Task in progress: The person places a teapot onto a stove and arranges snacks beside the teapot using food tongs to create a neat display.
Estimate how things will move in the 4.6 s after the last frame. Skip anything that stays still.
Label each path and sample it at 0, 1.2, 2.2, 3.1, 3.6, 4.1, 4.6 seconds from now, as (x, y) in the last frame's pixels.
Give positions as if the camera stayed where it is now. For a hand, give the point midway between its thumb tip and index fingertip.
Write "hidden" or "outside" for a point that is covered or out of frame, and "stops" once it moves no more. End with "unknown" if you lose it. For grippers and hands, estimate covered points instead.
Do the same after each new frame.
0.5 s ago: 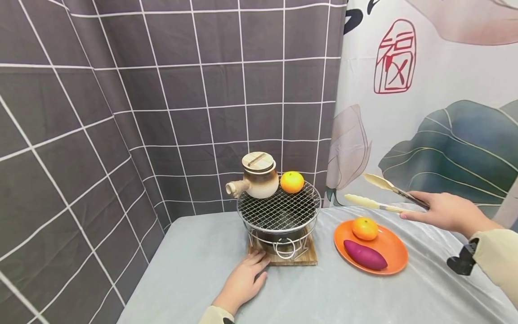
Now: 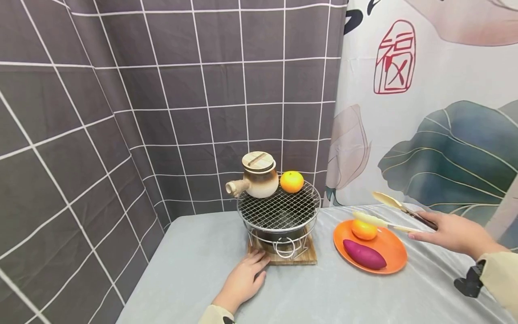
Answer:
food tongs with cream tips: (400, 218) (398, 243) (399, 241) (392, 214) (385, 205) (372, 199) (358, 198)
orange tangerine: (364, 229) (364, 229) (366, 227) (360, 202) (352, 194) (338, 189) (322, 191)
right hand: (421, 224) (417, 251) (416, 248) (413, 221) (405, 210) (392, 204) (377, 204)

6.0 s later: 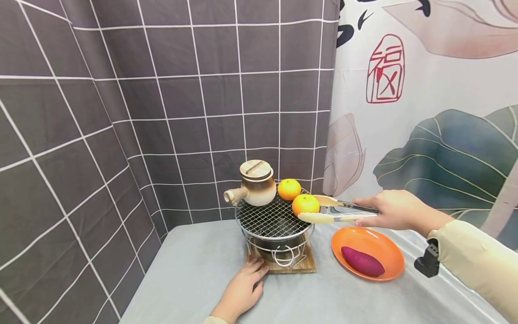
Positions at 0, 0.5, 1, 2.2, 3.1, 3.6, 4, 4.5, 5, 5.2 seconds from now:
food tongs with cream tips: (340, 211) (338, 211) (338, 211) (356, 206) (395, 231) (400, 252) (397, 265) (397, 271) stops
right hand: (358, 216) (356, 216) (356, 216) (377, 210) (420, 236) (425, 258) (421, 270) (419, 277) stops

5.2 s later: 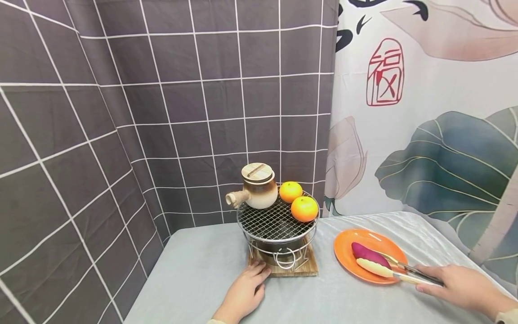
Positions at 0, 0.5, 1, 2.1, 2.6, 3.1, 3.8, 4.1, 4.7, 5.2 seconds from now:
food tongs with cream tips: (401, 272) (400, 260) (399, 242) (375, 203) (352, 196) (329, 197) (308, 209) (301, 216) (297, 222) (297, 222)
purple sweet potato: (371, 257) (369, 246) (368, 229) (345, 193) (322, 189) (299, 190) (278, 204) (272, 213) (268, 220) (269, 220)
right hand: (422, 278) (422, 267) (423, 247) (399, 209) (374, 201) (350, 201) (326, 212) (319, 219) (312, 224) (312, 223)

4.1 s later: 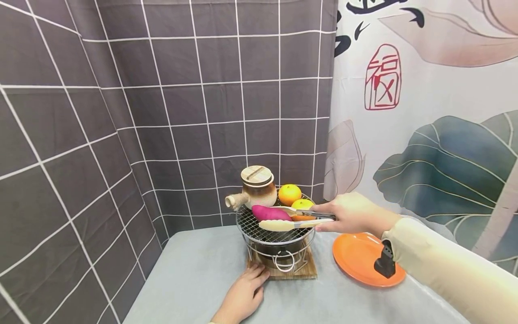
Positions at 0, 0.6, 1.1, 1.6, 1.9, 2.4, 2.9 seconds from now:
food tongs with cream tips: (300, 219) (296, 225) (296, 224) (293, 220) (295, 213) (307, 196) hidden
right hand: (317, 221) (311, 227) (311, 226) (309, 221) (311, 214) (327, 198) unknown

